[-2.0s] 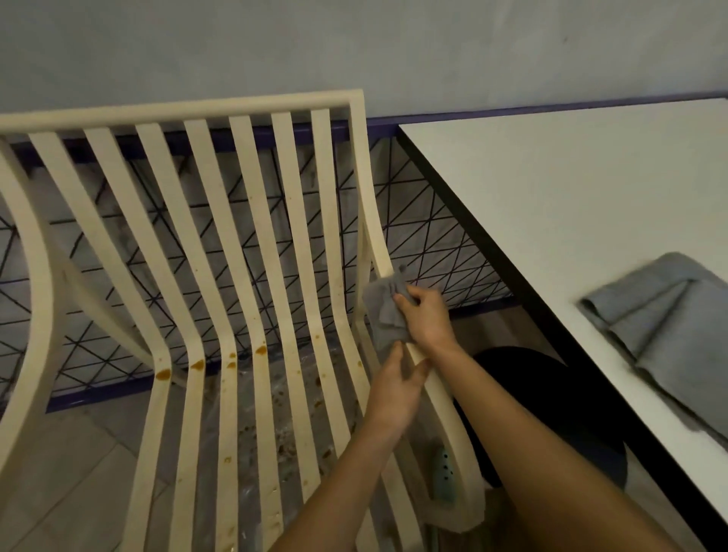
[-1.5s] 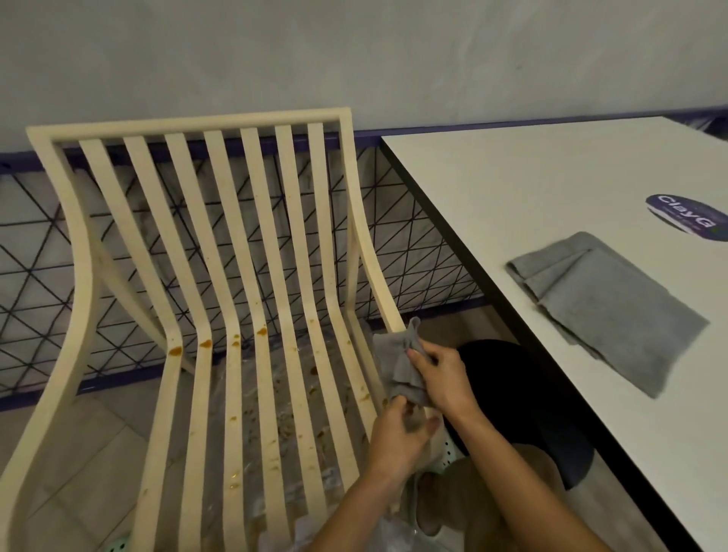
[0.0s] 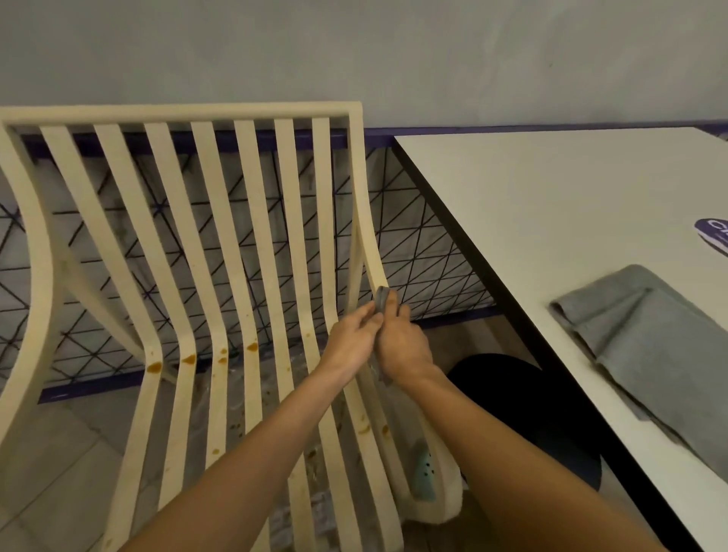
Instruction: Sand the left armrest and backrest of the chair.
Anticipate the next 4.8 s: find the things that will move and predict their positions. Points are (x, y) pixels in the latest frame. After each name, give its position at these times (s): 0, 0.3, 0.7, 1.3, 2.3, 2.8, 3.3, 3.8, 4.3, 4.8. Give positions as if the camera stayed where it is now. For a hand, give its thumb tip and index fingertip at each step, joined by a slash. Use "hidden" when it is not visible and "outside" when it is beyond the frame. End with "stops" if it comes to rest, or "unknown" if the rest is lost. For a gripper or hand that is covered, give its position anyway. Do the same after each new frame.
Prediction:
small gray sanding sheet: (381, 305) (369, 257) (367, 251) (392, 349) (405, 389) (366, 269) (388, 335) (435, 454) outside outside
left hand: (382, 313)/(378, 299) (368, 263)/(369, 261) (366, 266)/(365, 263) (398, 369)/(404, 359) (387, 336)/(390, 309) (346, 310)/(347, 292) (313, 421)/(326, 420) (355, 504)/(374, 504) outside/(362, 544) outside
right hand: (384, 338)/(395, 289) (366, 288)/(383, 241) (360, 288)/(381, 236) (395, 373)/(409, 325) (419, 372)/(417, 385) (373, 260)/(378, 272) (394, 348)/(409, 319) (450, 467)/(451, 425) outside/(333, 517) outside

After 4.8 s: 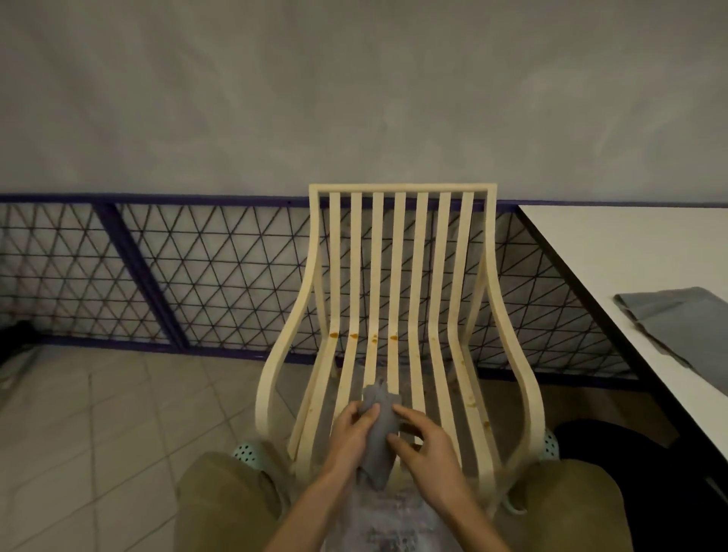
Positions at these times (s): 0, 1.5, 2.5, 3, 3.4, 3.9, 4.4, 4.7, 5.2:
small gray sanding sheet: (379, 432) (292, 302) (453, 289) (493, 285) (485, 228) (483, 225) (484, 254) (488, 289) (515, 367)
left hand: (380, 409)/(381, 413) (268, 307)/(278, 306) (411, 294)/(414, 289) (498, 305)/(500, 302) (508, 296)/(485, 267) (503, 301)/(484, 267) (500, 308)/(489, 286) (492, 345)/(502, 336) (488, 373)/(494, 367)
right hand: (389, 437)/(390, 405) (305, 309)/(291, 293) (462, 282)/(452, 270) (499, 294)/(492, 284) (489, 236)/(483, 229) (481, 227)/(480, 223) (484, 259)/(477, 254) (496, 297)/(489, 286) (518, 383)/(504, 367)

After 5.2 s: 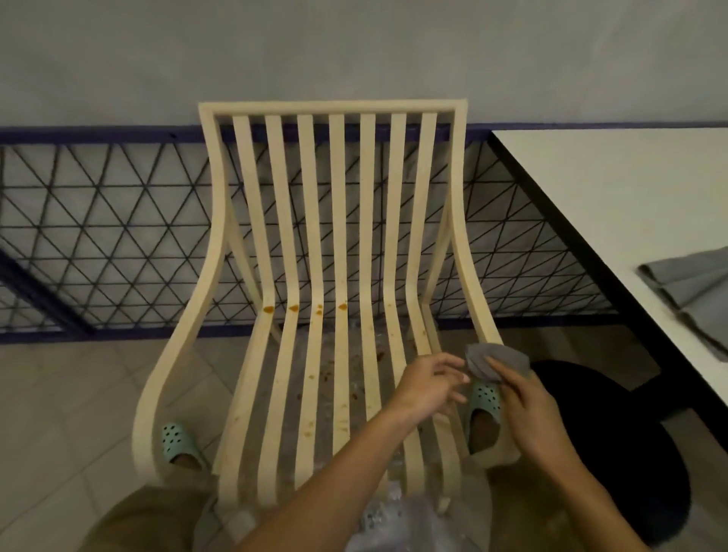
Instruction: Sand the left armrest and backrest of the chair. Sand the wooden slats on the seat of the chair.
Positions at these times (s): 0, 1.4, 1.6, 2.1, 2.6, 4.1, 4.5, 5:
small gray sanding sheet: (495, 362) (310, 455) (325, 449) (258, 493) (255, 471) (257, 460) (256, 411) (256, 420)
left hand: (462, 374)/(469, 364) (155, 407)/(127, 387) (173, 413)/(166, 423) (210, 430)/(210, 429) (209, 397)/(205, 388) (220, 353)/(200, 297) (216, 349)/(199, 297) (224, 342)/(198, 297)
right hand: (500, 383)/(481, 361) (313, 446)/(309, 441) (328, 447)/(322, 443) (260, 533)/(258, 536) (257, 487)/(257, 461) (260, 508)/(253, 452) (262, 444)/(258, 399) (265, 458)/(256, 410)

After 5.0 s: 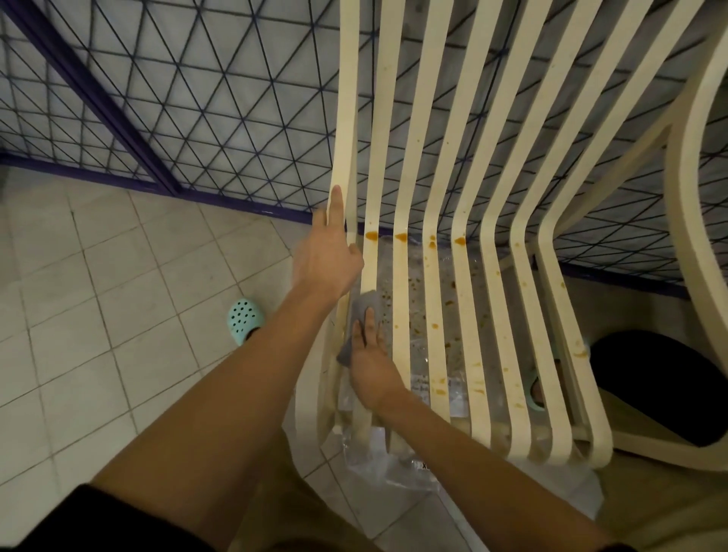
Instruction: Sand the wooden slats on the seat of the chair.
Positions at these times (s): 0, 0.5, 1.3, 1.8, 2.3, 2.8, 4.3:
small gray sanding sheet: (359, 324) (357, 389) (366, 254) (371, 226) (372, 226) (374, 224) (361, 308)
left hand: (351, 241)/(331, 181) (359, 246)/(334, 181) (351, 205)/(340, 133) (352, 203)/(341, 131) stops
right hand: (364, 362)/(360, 314) (363, 422)/(355, 376) (365, 288)/(368, 250) (362, 265)/(369, 231) (367, 268)/(362, 231) (362, 264)/(362, 231) (357, 336)/(362, 301)

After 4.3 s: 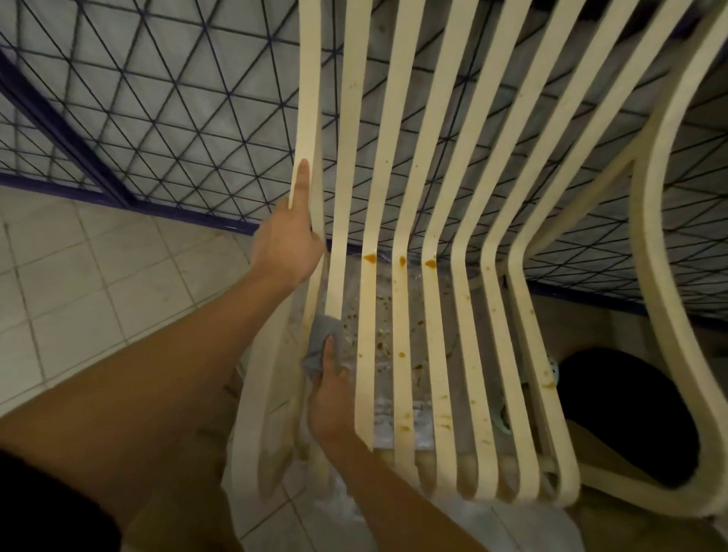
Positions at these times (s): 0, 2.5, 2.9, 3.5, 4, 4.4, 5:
small gray sanding sheet: (322, 345) hidden (335, 271) (341, 256) (343, 250) (329, 301) (325, 413)

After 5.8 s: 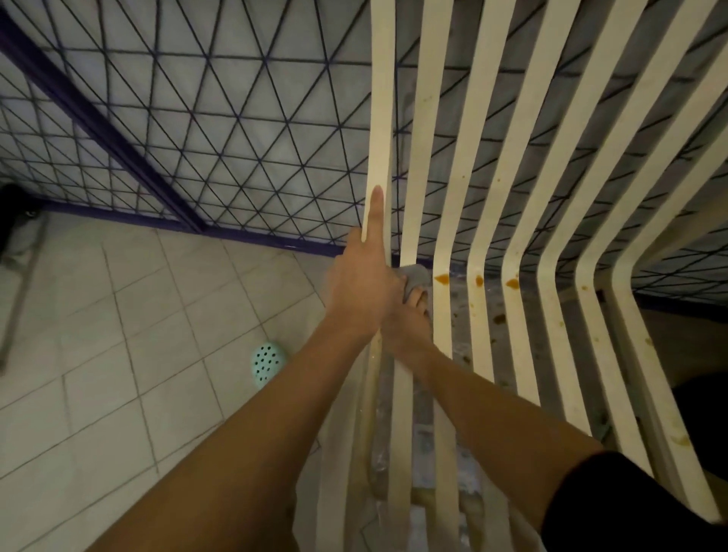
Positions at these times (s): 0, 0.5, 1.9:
small gray sanding sheet: (414, 282) (411, 300) (414, 299)
right hand: (389, 308)/(409, 275) (388, 336)/(405, 296) (392, 334)/(402, 297)

